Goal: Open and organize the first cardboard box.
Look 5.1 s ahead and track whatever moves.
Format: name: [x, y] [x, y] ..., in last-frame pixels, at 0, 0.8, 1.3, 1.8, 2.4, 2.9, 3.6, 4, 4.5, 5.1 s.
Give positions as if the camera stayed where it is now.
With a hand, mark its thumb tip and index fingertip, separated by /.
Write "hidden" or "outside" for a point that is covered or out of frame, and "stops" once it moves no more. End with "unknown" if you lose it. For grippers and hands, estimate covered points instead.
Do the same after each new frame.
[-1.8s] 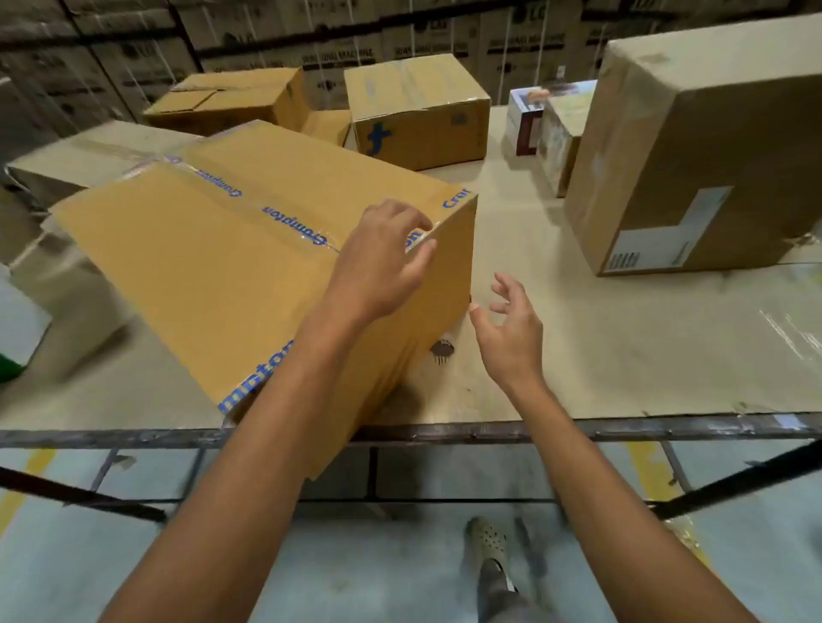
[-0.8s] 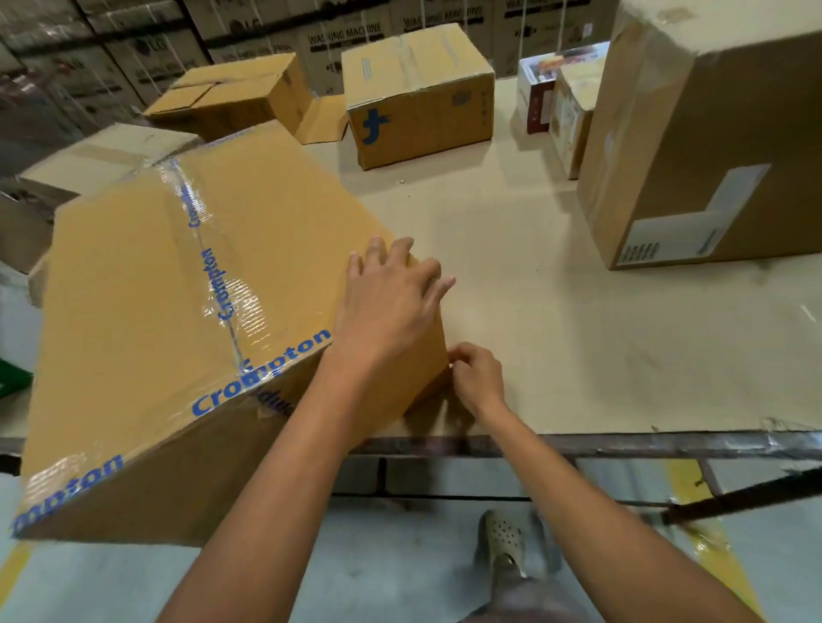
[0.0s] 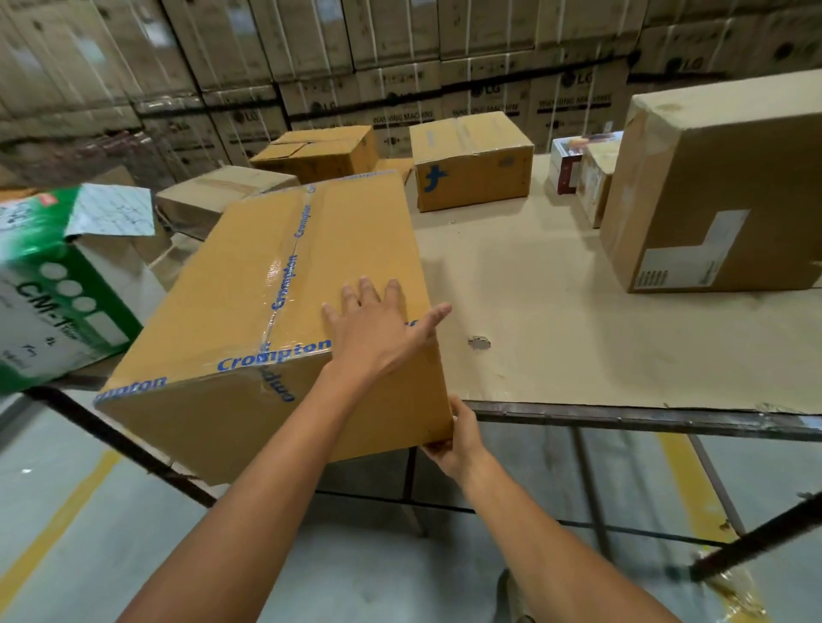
large yellow-brown Crompton cardboard box: [295, 321] [333, 255] [399, 236] [416, 259] [428, 264] [415, 271] [402, 260] [411, 271] [410, 271] [393, 222]
left hand: [445, 305]/[392, 278] [112, 78]/[224, 109] [246, 251]/[317, 240] [329, 313]/[344, 326] [388, 271]/[367, 252] [342, 275]/[334, 260] [163, 233]/[146, 189] [291, 280]/[280, 271] [323, 251]/[298, 223] [326, 207]/[315, 178]
right hand: [446, 392]/[429, 401] [408, 62]/[432, 88] [382, 107]/[403, 82] [369, 251]/[375, 199] [411, 262]/[423, 241] [409, 255]/[401, 242] [393, 262]/[420, 237] [390, 264]/[414, 239] [407, 227]/[423, 210] [390, 133]/[391, 129]

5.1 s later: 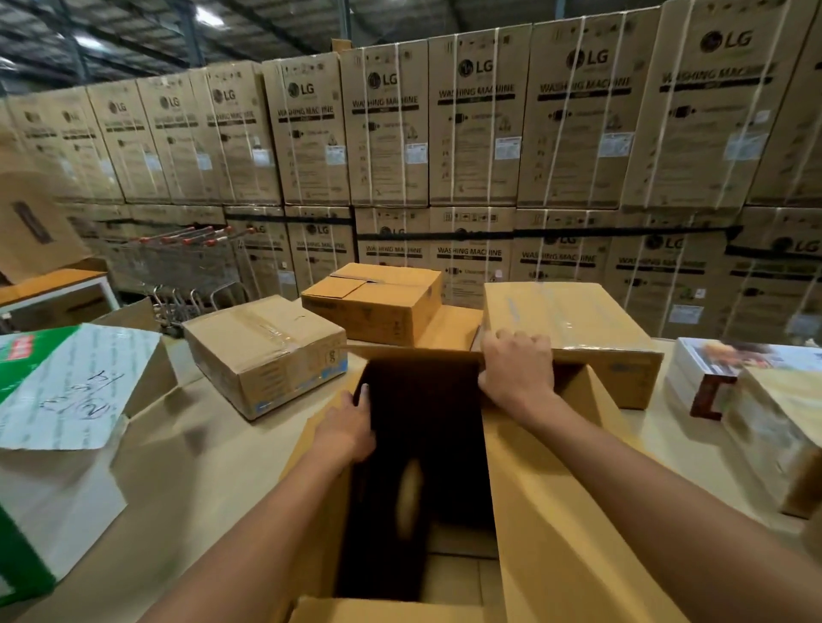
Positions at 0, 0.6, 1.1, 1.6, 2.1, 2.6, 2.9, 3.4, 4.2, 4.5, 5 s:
large yellow-brown Crompton cardboard box: [469, 495] [440, 434] [430, 488] [391, 576] outside outside outside outside outside outside outside
left hand: [369, 432]/[363, 382] [341, 396]/[351, 350] [344, 390]/[351, 371] [322, 430]/[324, 396] outside/[164, 601] outside outside outside outside/[501, 594] unknown
right hand: [486, 361]/[488, 355] [469, 344]/[486, 336] [446, 375]/[474, 360] [409, 470]/[446, 435] outside/[372, 615] outside outside outside outside outside outside

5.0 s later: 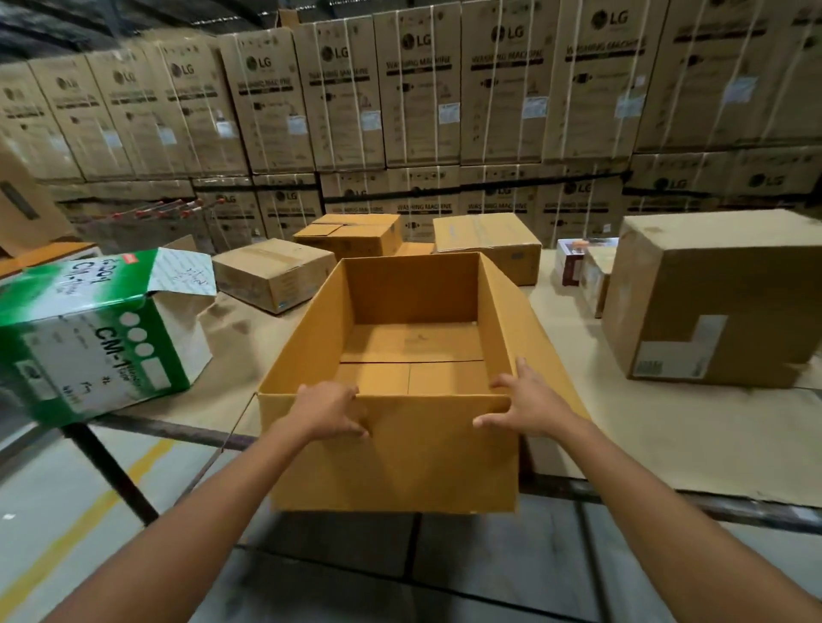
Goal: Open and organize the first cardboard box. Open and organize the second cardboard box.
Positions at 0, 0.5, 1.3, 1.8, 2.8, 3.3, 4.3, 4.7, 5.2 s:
large yellow-brown Crompton cardboard box: [408, 379] [401, 384] [404, 392] [426, 383] stops
green and white CM-1 tape box: [100, 337] [100, 337] [100, 337] [100, 337] [100, 337] [79, 328] [128, 334] [140, 325] [147, 341]
left hand: [371, 432]/[358, 401] [363, 431]/[346, 407] [363, 417]/[352, 371] [202, 455]/[175, 423] outside [6, 331]/outside [39, 301]/[42, 293] [46, 310]/[57, 301] [67, 336]/[64, 344]
right hand: [470, 418]/[489, 383] [472, 432]/[493, 404] [438, 411]/[457, 381] [251, 463]/[286, 401] [48, 436]/[74, 402] [64, 322]/[84, 302] [117, 303]/[125, 311] [81, 275]/[99, 282] [49, 285]/[75, 286]

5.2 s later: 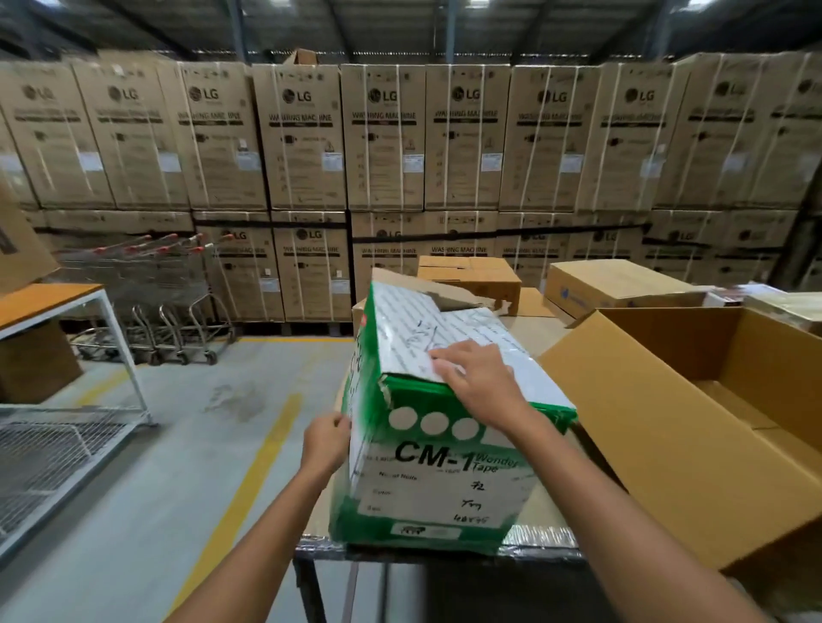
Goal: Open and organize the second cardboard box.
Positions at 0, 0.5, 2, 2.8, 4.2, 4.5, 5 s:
green and white CM-1 tape box: [443, 424] [423, 433] [418, 430] [417, 433] [410, 423] [413, 419] [422, 412]
left hand: [342, 426]/[351, 439] [347, 371]/[350, 365] [350, 357]/[342, 347] [356, 306]/[346, 290] [401, 398]/[370, 423] stops
right hand: [437, 356]/[432, 354] [420, 362]/[420, 358] [438, 368]/[447, 359] [435, 333]/[479, 303] [431, 412]/[452, 364] [428, 373]/[436, 356] [566, 332]/[566, 328]

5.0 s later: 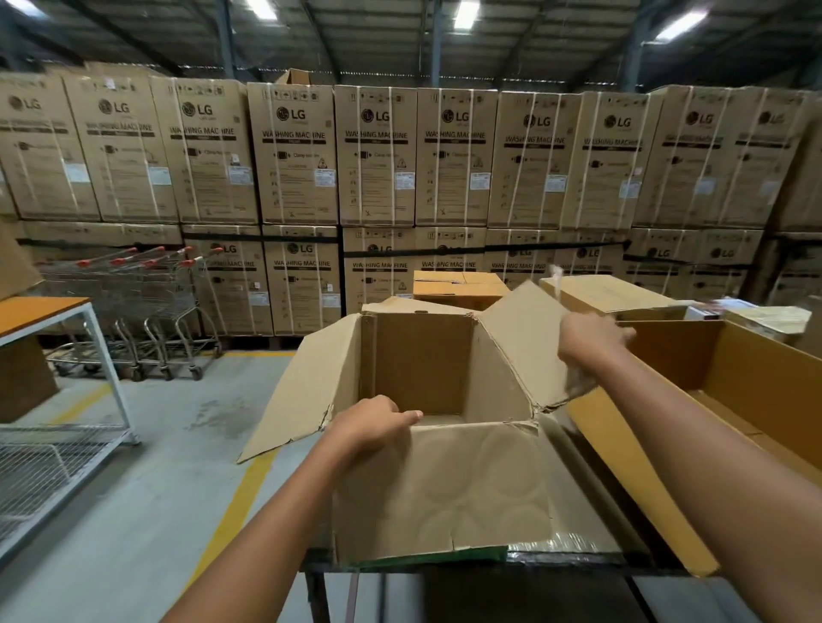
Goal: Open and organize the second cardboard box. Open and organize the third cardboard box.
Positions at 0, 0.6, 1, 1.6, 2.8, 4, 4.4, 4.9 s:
green and white CM-1 tape box: [437, 424] [423, 431] [425, 420] [427, 415] [422, 445] stops
left hand: [420, 409]/[391, 436] [394, 404]/[388, 420] [395, 403]/[385, 420] [405, 438]/[395, 405] outside [79, 431]/[77, 414] [188, 360]/[190, 347] [278, 302]/[284, 293]
right hand: [575, 346]/[574, 343] [477, 390]/[482, 409] [463, 436]/[500, 445] [484, 458]/[496, 410] outside [121, 429]/[153, 405] [210, 360]/[234, 348] [286, 305]/[305, 297]

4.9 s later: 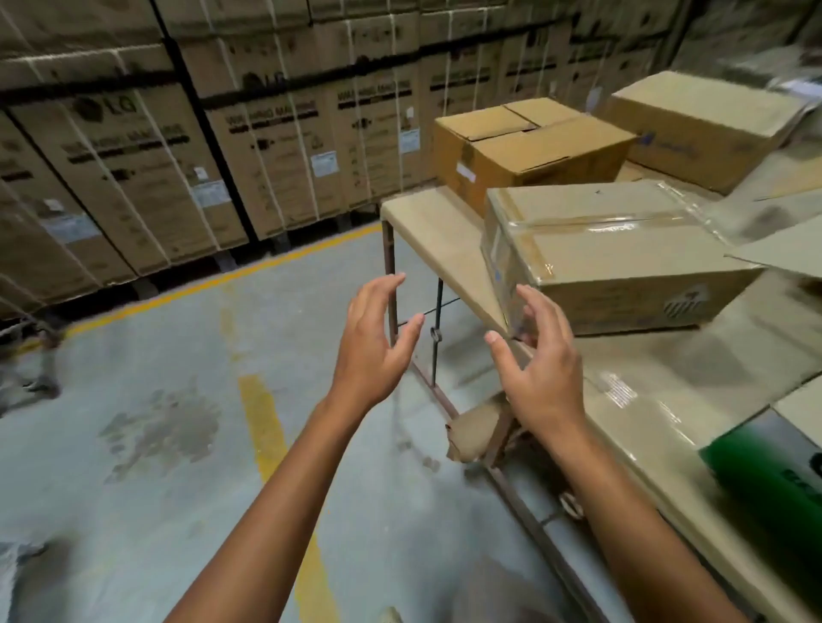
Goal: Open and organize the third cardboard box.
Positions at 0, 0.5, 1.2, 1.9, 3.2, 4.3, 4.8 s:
flat pale brown taped cardboard box: [610, 254] [610, 254] [595, 247] [567, 252] [541, 212] [580, 271] [577, 277]
left hand: [417, 314]/[404, 278] [519, 191]/[517, 164] [537, 205]/[532, 203] [510, 233]/[503, 227] [548, 112]/[560, 152] [519, 220]/[518, 238] [546, 220]/[548, 205]
right hand: [493, 330]/[519, 285] [564, 220]/[591, 193] [598, 254]/[611, 250] [595, 340]/[587, 329] [576, 164]/[593, 174] [578, 243]/[634, 249] [603, 259]/[661, 277]

